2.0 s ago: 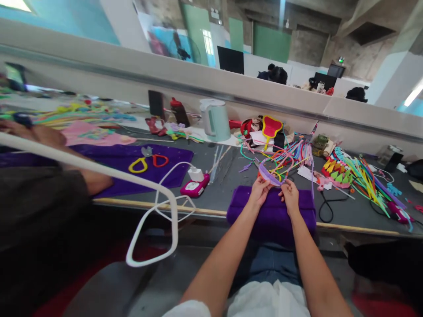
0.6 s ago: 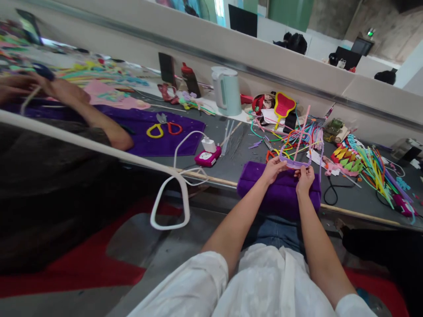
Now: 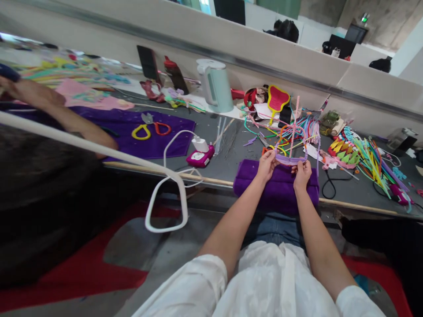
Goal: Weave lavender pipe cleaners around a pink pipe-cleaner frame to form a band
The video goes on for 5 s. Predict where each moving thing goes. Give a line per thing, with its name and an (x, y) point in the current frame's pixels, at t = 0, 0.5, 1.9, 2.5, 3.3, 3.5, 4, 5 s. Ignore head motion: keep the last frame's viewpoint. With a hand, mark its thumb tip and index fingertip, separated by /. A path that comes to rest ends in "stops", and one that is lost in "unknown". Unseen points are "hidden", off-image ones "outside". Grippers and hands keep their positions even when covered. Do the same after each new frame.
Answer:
left hand: (276, 152)/(277, 152) (279, 155)/(278, 151) (283, 160)/(281, 157) (282, 158)/(281, 158) (281, 152)/(280, 154) (281, 151)/(279, 155) (280, 158)/(280, 155) (285, 163)/(282, 156)

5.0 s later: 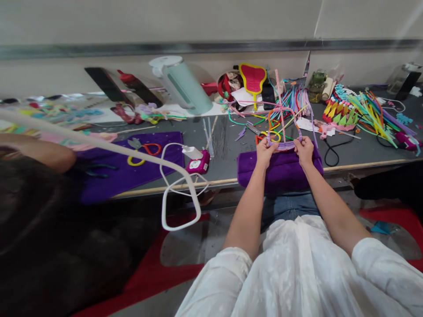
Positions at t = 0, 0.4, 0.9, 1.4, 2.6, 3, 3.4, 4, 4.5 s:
pink pipe-cleaner frame with lavender band: (284, 137) (281, 138) (281, 138) (282, 135) (277, 130) (275, 131) (277, 130) (280, 132) (276, 125)
left hand: (279, 144)/(275, 137) (279, 144)/(275, 140) (280, 145)/(275, 137) (273, 140)/(274, 136) (277, 145)/(278, 136) (275, 145)/(276, 136) (276, 147)/(278, 137) (277, 148)/(280, 139) (275, 136)/(275, 132)
right hand: (295, 140)/(298, 140) (290, 142)/(295, 142) (290, 142)/(294, 143) (296, 137)/(296, 141) (296, 137)/(292, 137) (297, 139)/(296, 137) (286, 103)/(285, 106) (276, 103)/(280, 106) (284, 97)/(284, 101)

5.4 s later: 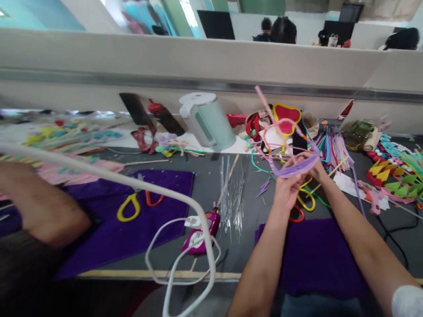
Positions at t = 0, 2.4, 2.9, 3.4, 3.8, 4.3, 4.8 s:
pink pipe-cleaner frame with lavender band: (290, 151) (317, 163) (302, 154) (285, 150) (285, 153) (278, 156) (277, 155)
left hand: (303, 176)/(296, 159) (317, 191)/(318, 168) (303, 181)/(302, 163) (292, 173)/(285, 156) (293, 170)/(287, 158) (284, 172)/(275, 159) (283, 172)/(275, 159)

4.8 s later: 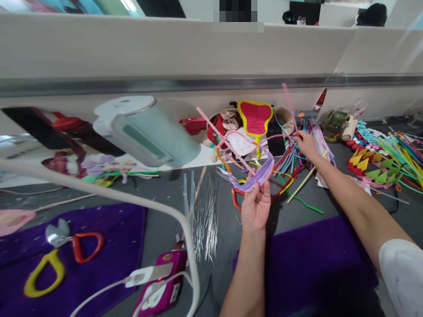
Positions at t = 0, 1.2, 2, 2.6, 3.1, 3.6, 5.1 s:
pink pipe-cleaner frame with lavender band: (248, 166) (258, 164) (252, 165) (250, 166) (248, 166) (249, 165) (252, 165)
green pipe cleaner: (307, 206) (307, 206) (307, 206) (307, 206) (297, 180) (311, 165) (305, 183)
red pipe cleaner: (286, 183) (286, 183) (286, 183) (286, 183) (283, 171) (302, 163) (294, 154)
yellow pipe cleaner: (288, 180) (288, 180) (288, 180) (288, 180) (288, 129) (306, 136) hidden
left hand: (258, 184)/(247, 170) (270, 182)/(263, 169) (262, 182)/(255, 170) (259, 182)/(252, 171) stops
right hand: (296, 137)/(293, 137) (313, 149)/(317, 148) (302, 154)/(301, 156) (290, 172)/(294, 168) (292, 149)/(294, 151) (314, 120)/(315, 122) unknown

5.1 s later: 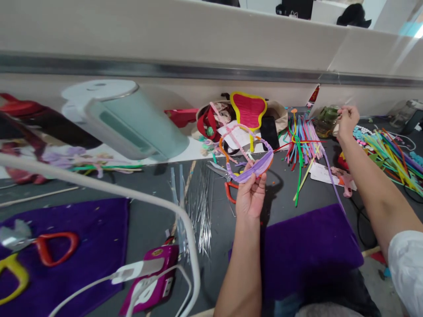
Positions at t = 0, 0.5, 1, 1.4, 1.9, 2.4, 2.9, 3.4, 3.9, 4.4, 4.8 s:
pink pipe-cleaner frame with lavender band: (247, 158) (247, 157) (248, 158) (247, 158) (248, 157) (250, 158) (251, 158) (253, 158) (254, 157) (257, 159) (258, 158)
green pipe cleaner: (300, 172) (300, 172) (300, 171) (296, 170) (291, 158) (290, 155) (291, 147) (292, 139) stops
red pipe cleaner: (301, 143) (301, 143) (301, 143) (301, 143) (301, 143) (301, 143) (301, 143) (301, 143) (301, 143) (301, 143) (315, 147)
left hand: (255, 174)/(245, 161) (255, 174)/(246, 162) (255, 174)/(247, 162) (255, 174)/(247, 161) (256, 175)/(249, 162) (259, 174)/(252, 162) (261, 174)/(253, 161) (262, 174)/(255, 162) (263, 174)/(257, 163) (267, 175)/(261, 165) (268, 175)/(263, 166)

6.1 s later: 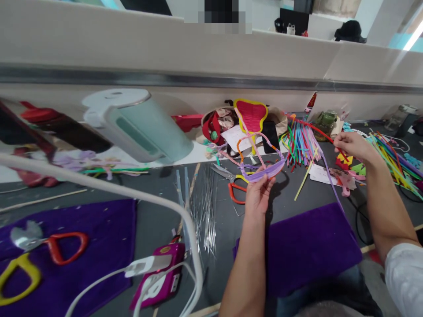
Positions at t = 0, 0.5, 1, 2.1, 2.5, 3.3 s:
pink pipe-cleaner frame with lavender band: (260, 160) (260, 160) (262, 159) (270, 160) (269, 163) (275, 183)
lavender pipe cleaner: hidden hidden hidden (308, 145) (315, 145) (333, 169)
left hand: (269, 175)/(265, 167) (269, 176)/(264, 166) (270, 176)/(266, 168) (276, 178)/(272, 169) (277, 178)/(271, 169) (286, 201)/(278, 186)
right hand: (334, 145)/(336, 147) (304, 137)/(304, 139) (313, 142)/(311, 143) (306, 139)/(307, 139) (318, 153)/(318, 144) (333, 185)/(332, 186)

